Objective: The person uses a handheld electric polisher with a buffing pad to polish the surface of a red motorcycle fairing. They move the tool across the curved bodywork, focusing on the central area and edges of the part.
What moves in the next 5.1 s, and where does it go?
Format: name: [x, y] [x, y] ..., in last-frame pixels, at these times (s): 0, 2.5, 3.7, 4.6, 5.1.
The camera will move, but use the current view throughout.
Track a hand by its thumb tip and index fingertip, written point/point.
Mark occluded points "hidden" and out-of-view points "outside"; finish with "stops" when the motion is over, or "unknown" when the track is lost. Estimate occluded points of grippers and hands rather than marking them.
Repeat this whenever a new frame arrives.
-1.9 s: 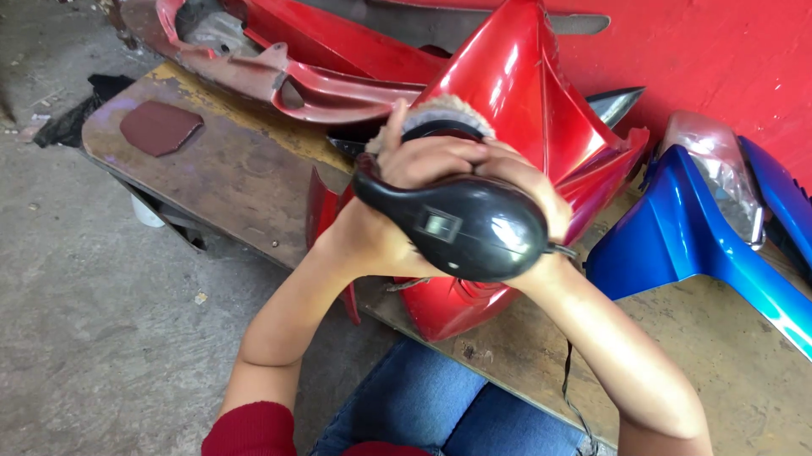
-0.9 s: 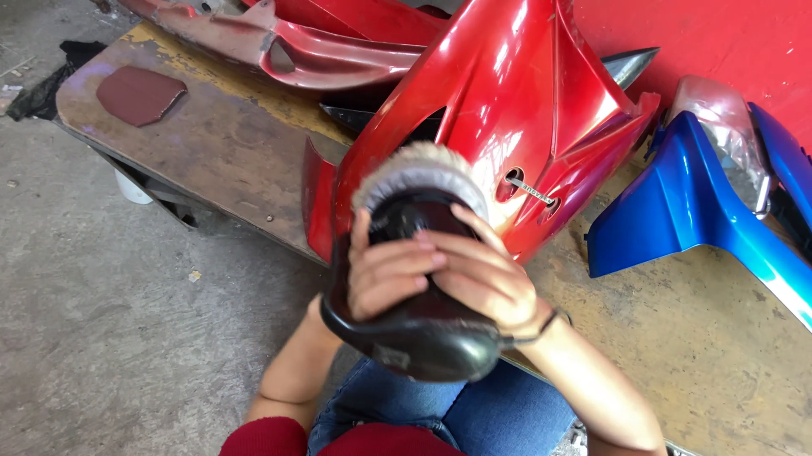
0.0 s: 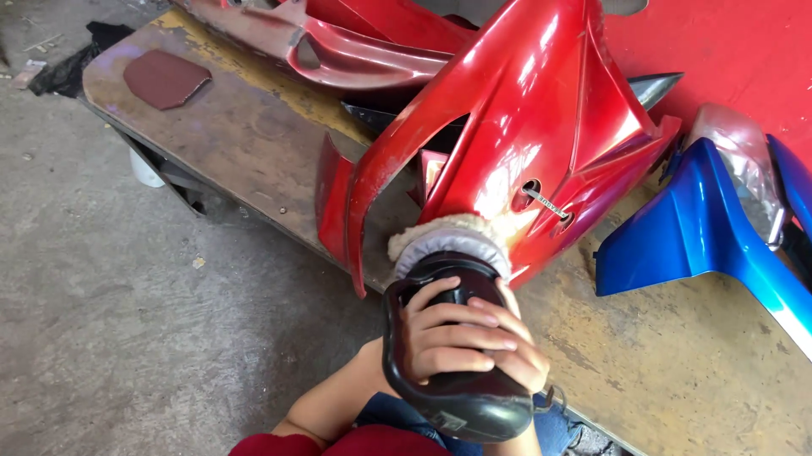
black electric polisher with wool pad: [454, 332] [538, 326] [557, 300] [567, 273] [578, 251]
left hand: [485, 367]/[498, 362] [577, 373]/[607, 360] [586, 367]/[635, 346] [595, 354]/[662, 308] [597, 331]/[667, 274]

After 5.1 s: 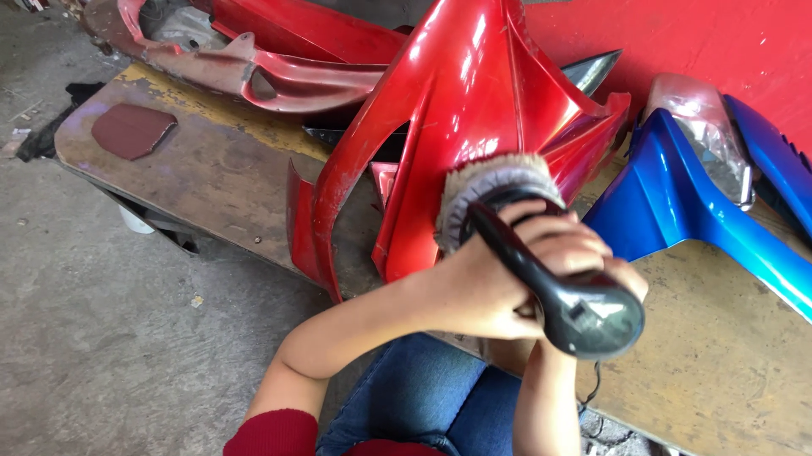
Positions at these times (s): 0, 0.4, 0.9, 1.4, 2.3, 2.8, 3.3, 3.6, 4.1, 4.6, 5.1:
black electric polisher with wool pad: [533, 253] [526, 236] [478, 215] [469, 198] [579, 175] [612, 177] [630, 189] [647, 201] [649, 215] [633, 232] [595, 263]
left hand: [559, 327]/[604, 266] [555, 311]/[580, 240] [499, 276]/[501, 201] [495, 255]/[490, 181] [576, 250]/[626, 173] [614, 254]/[679, 175] [628, 264]/[703, 194] [640, 271]/[715, 214] [650, 279]/[722, 225] [636, 292]/[704, 240] [605, 328]/[668, 277]
right hand: [546, 256]/[587, 256] [564, 239]/[556, 251] [480, 223]/[505, 198] [461, 215]/[488, 179] [573, 169]/[564, 166] [597, 180]/[616, 189] [630, 195]/[650, 200] [636, 208]/[652, 218] [624, 233]/[674, 234] [615, 242]/[660, 238] [581, 272]/[630, 274]

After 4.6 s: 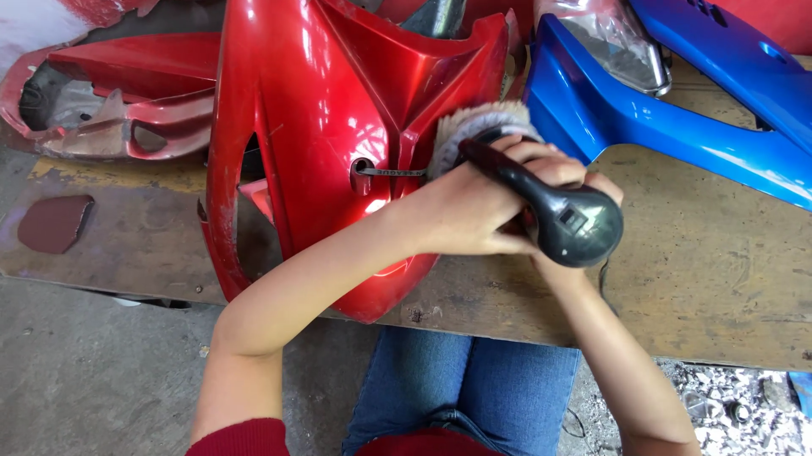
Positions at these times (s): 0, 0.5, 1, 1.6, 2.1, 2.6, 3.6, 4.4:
black electric polisher with wool pad: [527, 184] [492, 233] [473, 261] [459, 283] [434, 293] [443, 308] [404, 347] [392, 361]
left hand: [541, 253]/[584, 178] [516, 302]/[553, 235] [510, 332]/[535, 263] [488, 355]/[504, 298] [463, 354]/[469, 315] [474, 362]/[477, 332] [422, 399]/[417, 378] [351, 419]/[360, 409]
right hand: [522, 196]/[565, 177] [489, 244]/[538, 230] [501, 280]/[532, 261] [485, 288]/[517, 284] [465, 298]/[494, 297] [478, 313]/[502, 311] [463, 368]/[476, 356] [472, 363]/[460, 358]

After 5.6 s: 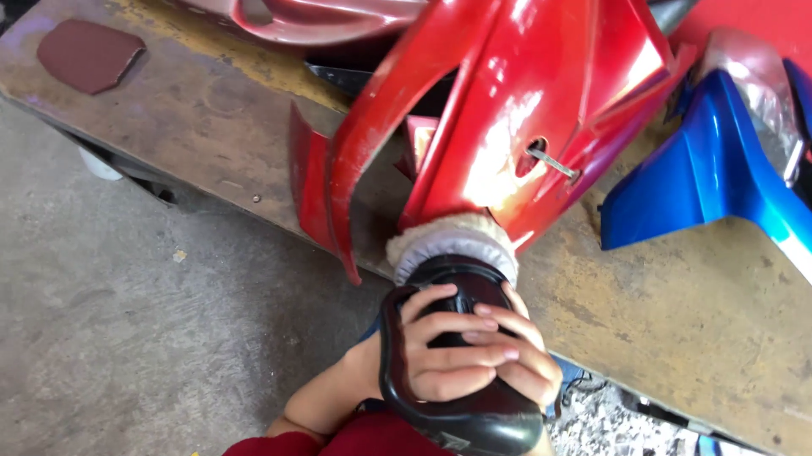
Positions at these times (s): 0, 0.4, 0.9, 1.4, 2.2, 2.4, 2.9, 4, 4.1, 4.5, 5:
black electric polisher with wool pad: [459, 339] [514, 338] [587, 335] [613, 328] [642, 297] [647, 287] [654, 261] [618, 182] [617, 149] [612, 130] [612, 67]
left hand: [474, 379]/[489, 380] [548, 386]/[577, 381] [621, 388]/[657, 387] [649, 375]/[685, 375] [688, 369]/[763, 339] [708, 369]/[797, 337] [684, 354]/[798, 297] [656, 290]/[732, 163] [652, 273]/[728, 136] [644, 246]/[709, 70] [614, 182]/outside
right hand: [472, 373]/[480, 352] [571, 361]/[561, 365] [626, 366]/[637, 365] [646, 353]/[657, 357] [639, 298]/[643, 290] [664, 299]/[674, 298] [666, 285]/[719, 271] [609, 205]/[701, 156] [601, 182]/[704, 127] [579, 159]/[696, 81] [568, 125]/[696, 6]

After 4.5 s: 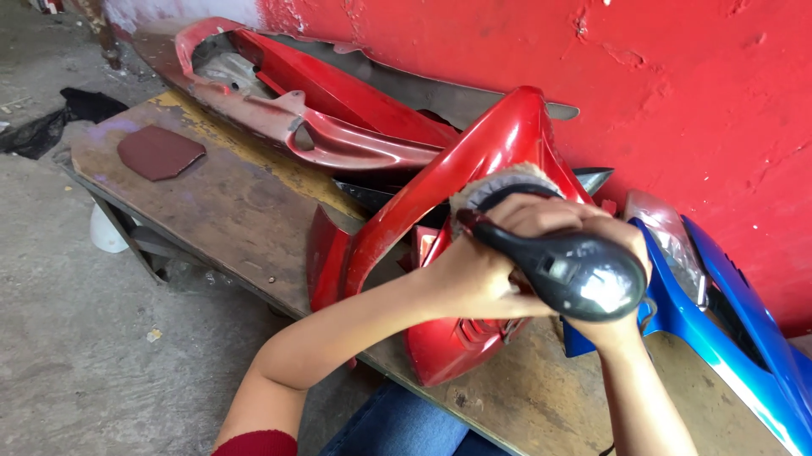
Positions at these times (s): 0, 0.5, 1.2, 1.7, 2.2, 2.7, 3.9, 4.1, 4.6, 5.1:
black electric polisher with wool pad: [546, 243] [543, 213] [509, 141] [450, 126] [515, 131] [581, 124] [667, 83] [696, 130] [702, 159] [732, 175]
left hand: [565, 306]/[577, 220] [547, 269]/[563, 181] [520, 198]/[519, 145] [474, 176]/[443, 90] [527, 182]/[519, 97] [580, 173]/[583, 90] [652, 140]/[670, 61] [665, 179]/[697, 83] [696, 207]/[756, 129] [725, 224]/[757, 140]
right hand: [531, 259]/[585, 224] [524, 239]/[581, 190] [492, 166]/[543, 111] [442, 147]/[474, 85] [489, 160]/[548, 90] [555, 138]/[612, 86] [648, 91]/[716, 59] [661, 132]/[749, 94] [661, 165]/[747, 141] [688, 184]/[763, 160]

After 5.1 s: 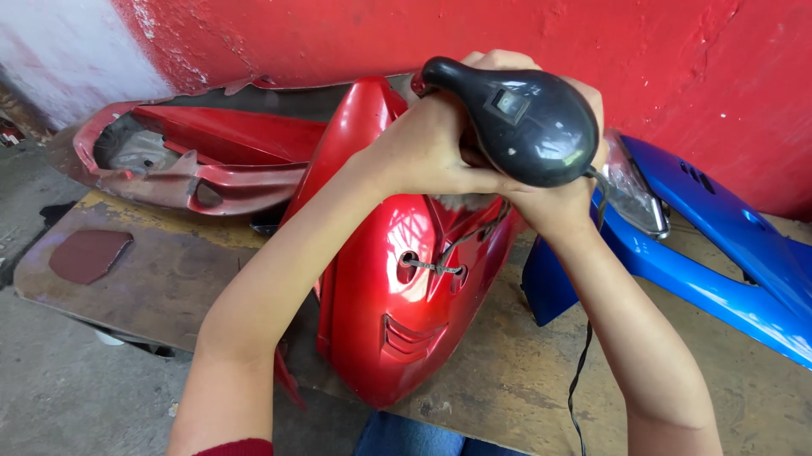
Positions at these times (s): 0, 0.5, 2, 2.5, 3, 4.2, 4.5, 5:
black electric polisher with wool pad: [510, 130] [564, 120] [593, 216] [570, 235] [555, 264] [515, 196] [489, 161] [484, 189]
left hand: [517, 191]/[514, 84] [594, 168]/[595, 78] [601, 264]/[630, 191] [576, 289]/[602, 208] [554, 328]/[581, 250] [497, 263]/[504, 183] [477, 232]/[471, 138] [477, 269]/[477, 188]
right hand: [479, 153]/[539, 101] [542, 146]/[577, 108] [565, 236]/[596, 216] [542, 254]/[567, 233] [521, 287]/[561, 260] [483, 218]/[524, 179] [453, 202]/[534, 140] [461, 221]/[478, 190]

